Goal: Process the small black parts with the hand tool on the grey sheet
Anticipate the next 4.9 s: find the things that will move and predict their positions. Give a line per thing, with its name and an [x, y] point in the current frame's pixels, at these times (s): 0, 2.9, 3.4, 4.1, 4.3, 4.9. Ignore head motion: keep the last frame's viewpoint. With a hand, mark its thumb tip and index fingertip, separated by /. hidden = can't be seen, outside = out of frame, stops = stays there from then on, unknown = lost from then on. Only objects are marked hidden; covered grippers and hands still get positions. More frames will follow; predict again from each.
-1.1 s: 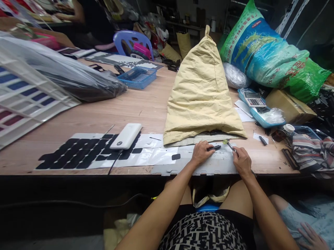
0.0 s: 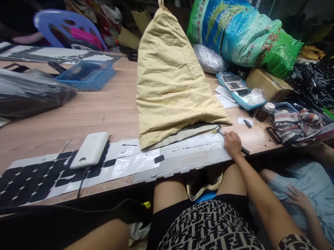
small hammer with yellow tip and black handle: [230, 140] [228, 138] [228, 138] [224, 136] [215, 142] [212, 143]
small black part: hidden hidden [199, 125] [200, 140] stops
right hand: [225, 138]/[224, 134] [224, 137]/[224, 133] [224, 137]/[224, 133] [224, 137]/[222, 133] [216, 144]/[212, 140] [213, 144]/[210, 140]

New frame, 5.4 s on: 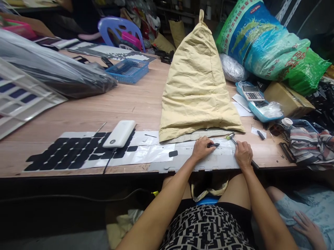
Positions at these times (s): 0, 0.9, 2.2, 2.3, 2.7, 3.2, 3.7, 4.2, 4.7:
small hammer with yellow tip and black handle: [239, 147] [239, 147] [225, 149] [225, 148] [232, 145] [243, 148] stops
small black part: hidden hidden [212, 143] [212, 143] [213, 143] [213, 162] hidden hidden hidden
left hand: [214, 147]/[213, 145] [210, 132]/[206, 132] [213, 145]/[213, 142] [213, 145]/[213, 142] [213, 145]/[213, 142] [213, 164]/[215, 160] [220, 147]/[221, 145] [222, 120]/[223, 119] [222, 132]/[223, 131]
right hand: [237, 146]/[237, 142] [237, 146]/[237, 142] [227, 151]/[224, 147] [226, 151]/[223, 147] [233, 147]/[231, 143] [241, 146]/[240, 142] stops

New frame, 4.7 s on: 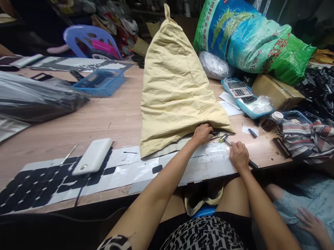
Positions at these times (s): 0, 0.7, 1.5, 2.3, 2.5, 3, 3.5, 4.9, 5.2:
small hammer with yellow tip and black handle: [235, 149] [230, 145] [217, 154] [233, 150] [233, 149] [233, 150] [233, 150] [214, 155] [214, 156]
small black part: [213, 133] [205, 148] [202, 148] hidden hidden hidden hidden hidden hidden
left hand: [211, 135]/[212, 133] [203, 151]/[203, 148] [203, 151]/[203, 149] [204, 187]/[205, 181] [204, 177]/[204, 172] [173, 136]/[175, 130] [180, 140]/[176, 140] [201, 151]/[202, 149] [201, 151]/[202, 149]
right hand: [232, 147]/[231, 144] [230, 148]/[228, 142] [218, 155]/[214, 150] [229, 147]/[228, 142] [229, 147]/[228, 142] [228, 147]/[228, 142] [228, 147]/[228, 142] [215, 157]/[211, 151] [215, 157]/[211, 152]

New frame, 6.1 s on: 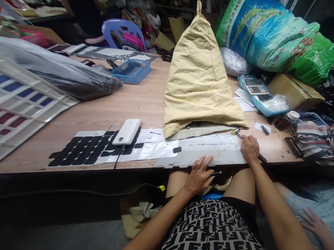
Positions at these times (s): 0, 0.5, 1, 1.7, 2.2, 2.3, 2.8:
small hammer with yellow tip and black handle: [247, 144] [248, 145] [246, 145] [233, 143] [223, 147] [224, 147] [249, 144]
small black part: hidden hidden [207, 136] [217, 139] stops
left hand: [213, 177]/[214, 174] [204, 128]/[200, 127] [207, 137]/[206, 136] [215, 142]/[215, 139] stops
right hand: [244, 141]/[243, 136] [244, 141]/[243, 136] [244, 141]/[243, 137] [235, 144]/[232, 139] [225, 148]/[222, 143] [226, 148]/[223, 144] [246, 140]/[244, 136]

